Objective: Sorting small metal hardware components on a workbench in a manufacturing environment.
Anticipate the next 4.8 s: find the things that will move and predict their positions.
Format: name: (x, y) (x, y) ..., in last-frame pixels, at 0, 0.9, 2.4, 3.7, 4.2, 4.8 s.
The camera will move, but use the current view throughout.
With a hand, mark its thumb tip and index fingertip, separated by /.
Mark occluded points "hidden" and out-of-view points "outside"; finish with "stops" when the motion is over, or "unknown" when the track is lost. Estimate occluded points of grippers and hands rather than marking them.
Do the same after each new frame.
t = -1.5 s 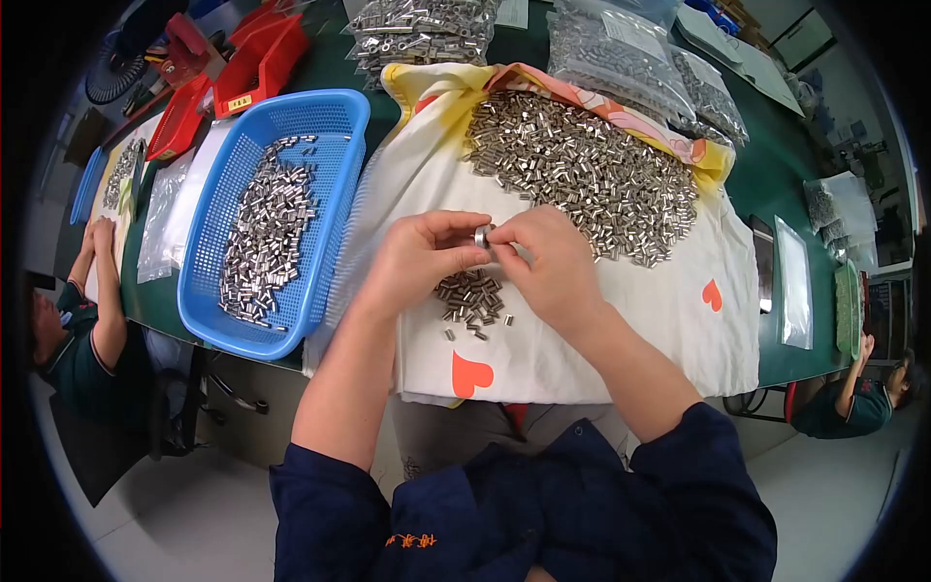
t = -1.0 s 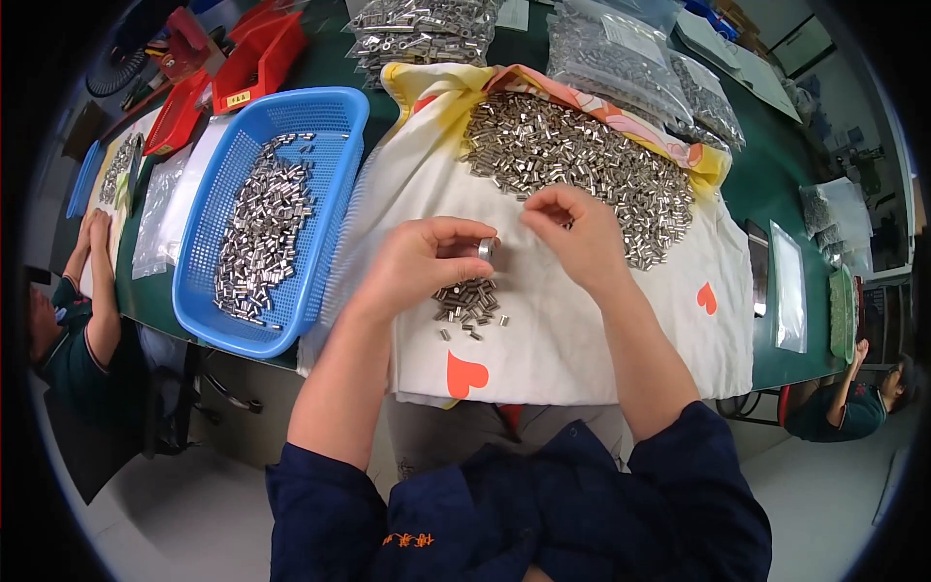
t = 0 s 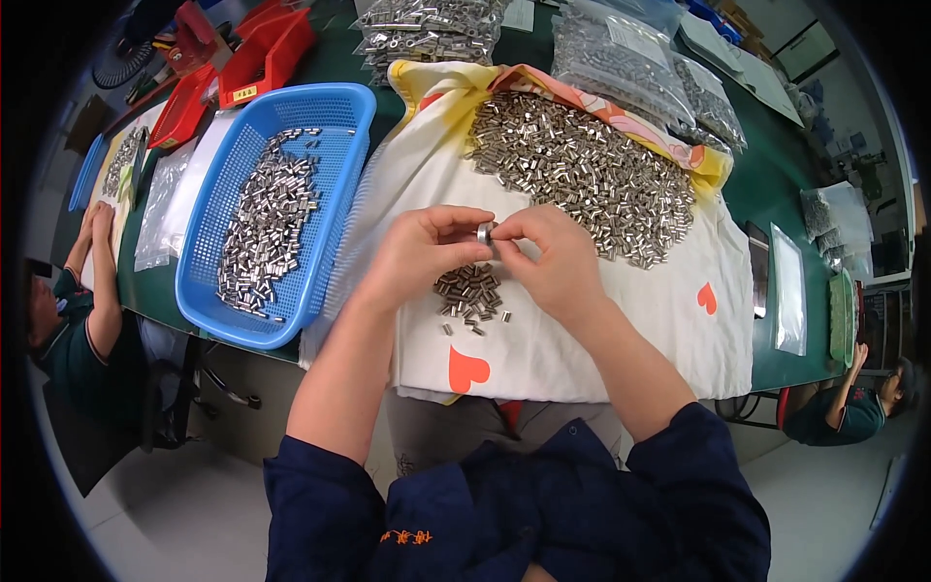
right hand: (501, 242)/(500, 232) (538, 225)/(538, 218) (536, 210)/(535, 205) (523, 211)/(522, 204) (505, 234)/(502, 226) (505, 243)/(506, 237)

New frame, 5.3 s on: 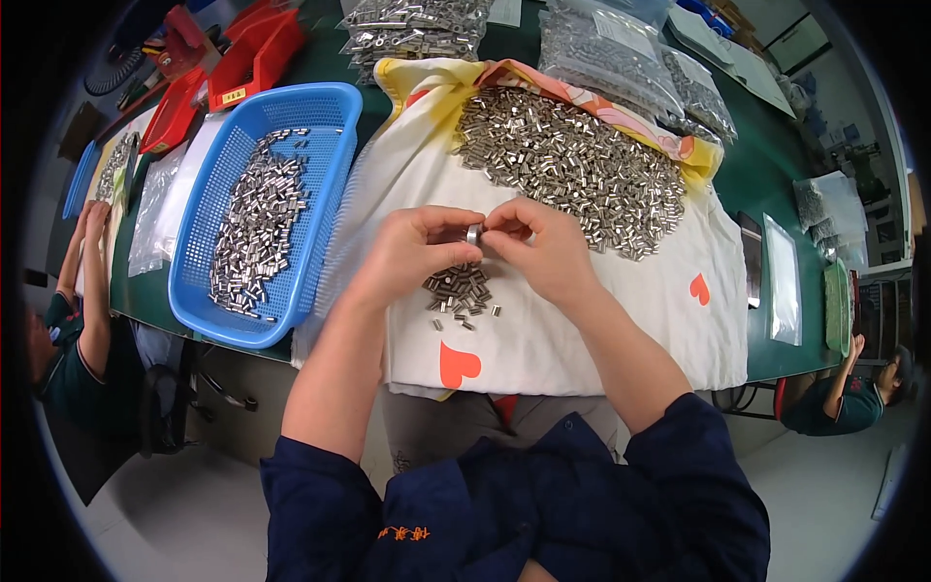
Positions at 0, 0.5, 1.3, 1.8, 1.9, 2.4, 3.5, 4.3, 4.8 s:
right hand: (495, 235)/(496, 224) (523, 210)/(525, 202) (496, 238)/(494, 230) (483, 251)/(486, 240) (504, 237)/(509, 225) (528, 212)/(530, 211) (492, 239)/(495, 231) (550, 235)/(550, 234) (495, 239)/(491, 230)

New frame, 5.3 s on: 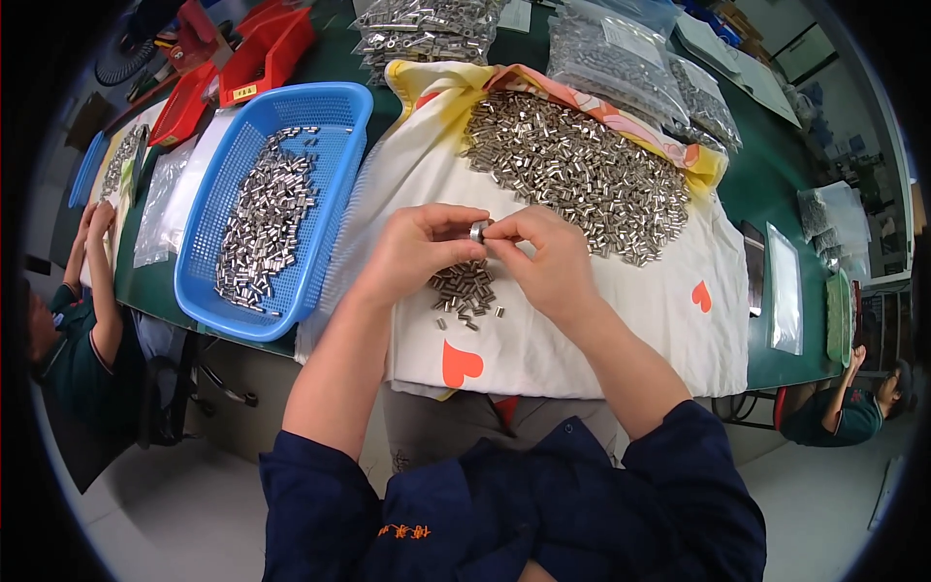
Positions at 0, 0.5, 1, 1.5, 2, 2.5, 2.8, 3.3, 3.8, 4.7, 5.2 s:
right hand: (498, 242)/(497, 235) (539, 209)/(540, 200) (531, 221)/(531, 219) (498, 239)/(499, 229) (497, 241)/(498, 236) (538, 221)/(533, 217) (538, 211)/(541, 212) (496, 241)/(499, 235) (492, 243)/(495, 237) (558, 237)/(552, 235) (514, 230)/(509, 221)

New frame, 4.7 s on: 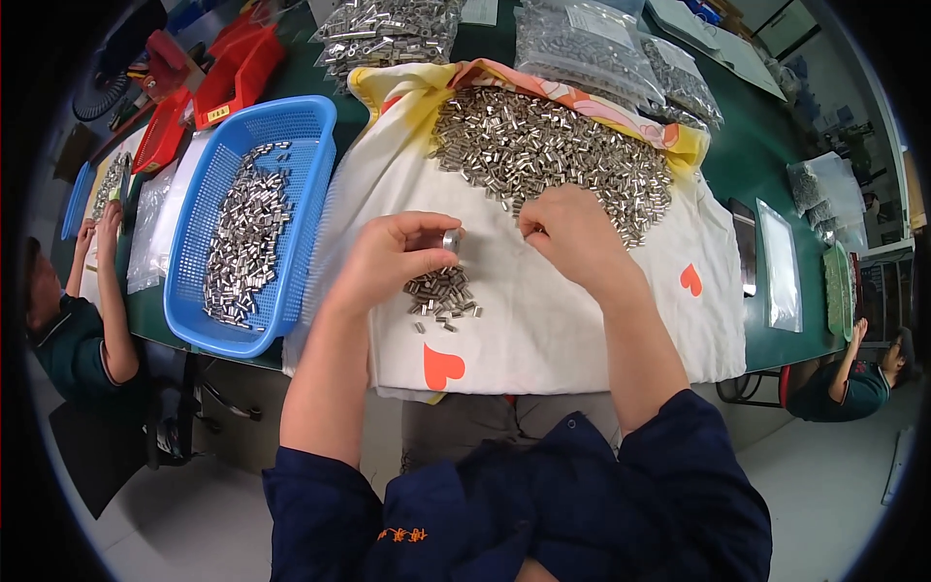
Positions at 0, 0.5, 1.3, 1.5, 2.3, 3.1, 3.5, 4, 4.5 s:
right hand: (534, 231)/(528, 229) (485, 227)/(479, 219) (468, 242)/(466, 231) (494, 214)/(491, 202) (470, 236)/(466, 228) (516, 205)/(518, 197) (507, 225)/(508, 222) (467, 241)/(468, 231) (513, 214)/(514, 206)

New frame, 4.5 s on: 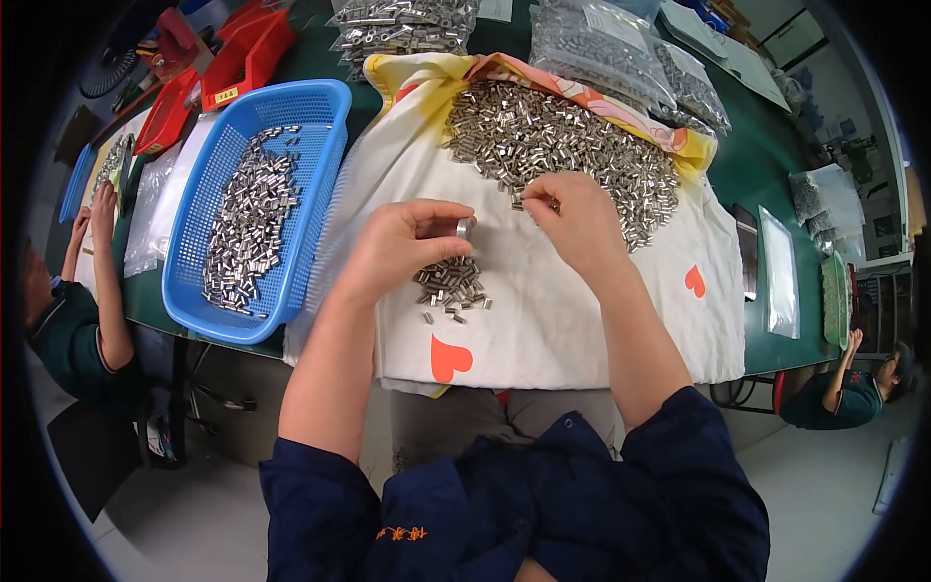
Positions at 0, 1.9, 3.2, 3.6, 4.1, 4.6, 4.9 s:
round steel ring gauge: (464, 228) (467, 227) (464, 226) (465, 228) (463, 221) (457, 231) (432, 192)
left hand: (464, 245)/(468, 215) (466, 244)/(472, 216) (464, 244)/(468, 215) (466, 245)/(471, 216) (463, 238)/(468, 205) (459, 246)/(463, 214) (430, 208)/(433, 178)
right hand: (526, 209)/(527, 201) (516, 207)/(519, 204) (529, 194)/(531, 186) (525, 214)/(526, 211) (484, 230)/(481, 222) (479, 236)/(480, 227) (465, 244)/(463, 223)

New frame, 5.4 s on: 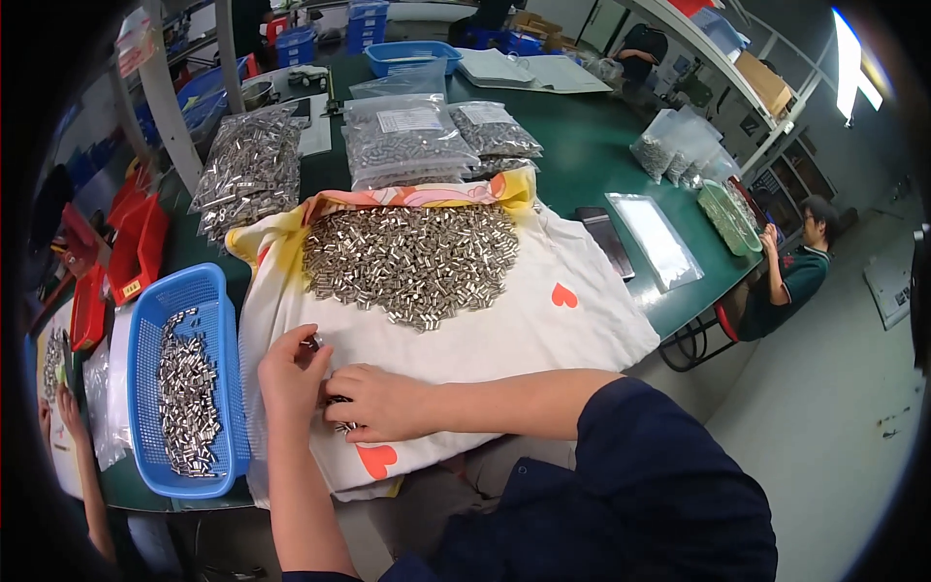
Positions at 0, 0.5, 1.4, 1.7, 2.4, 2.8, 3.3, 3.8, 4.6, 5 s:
large handful of metal sleeves: (342, 415) (341, 405) (275, 369) (157, 388) hidden hidden hidden hidden hidden hidden
small handful of metal sleeves: hidden hidden (380, 399) (380, 399) (369, 403) (360, 404) (424, 450) (439, 457) (405, 481) (343, 502)
left hand: (320, 352)/(308, 330) (313, 358)/(296, 337) (329, 425)/(317, 415) (332, 425)/(320, 415) (429, 481)/(436, 472) (421, 441)/(441, 432) (430, 427)/(460, 417) (425, 429)/(448, 425) (405, 454)/(421, 449) (314, 460)/(336, 482)
right hand: (353, 439)/(333, 418) (358, 421)/(354, 407) (273, 340)/(292, 352) (158, 376)/(180, 376) (377, 375)/(367, 355) (379, 406)/(372, 388) (432, 462)/(416, 451) (444, 446)/(424, 444) (434, 500)/(412, 496) (466, 450)/(450, 450)

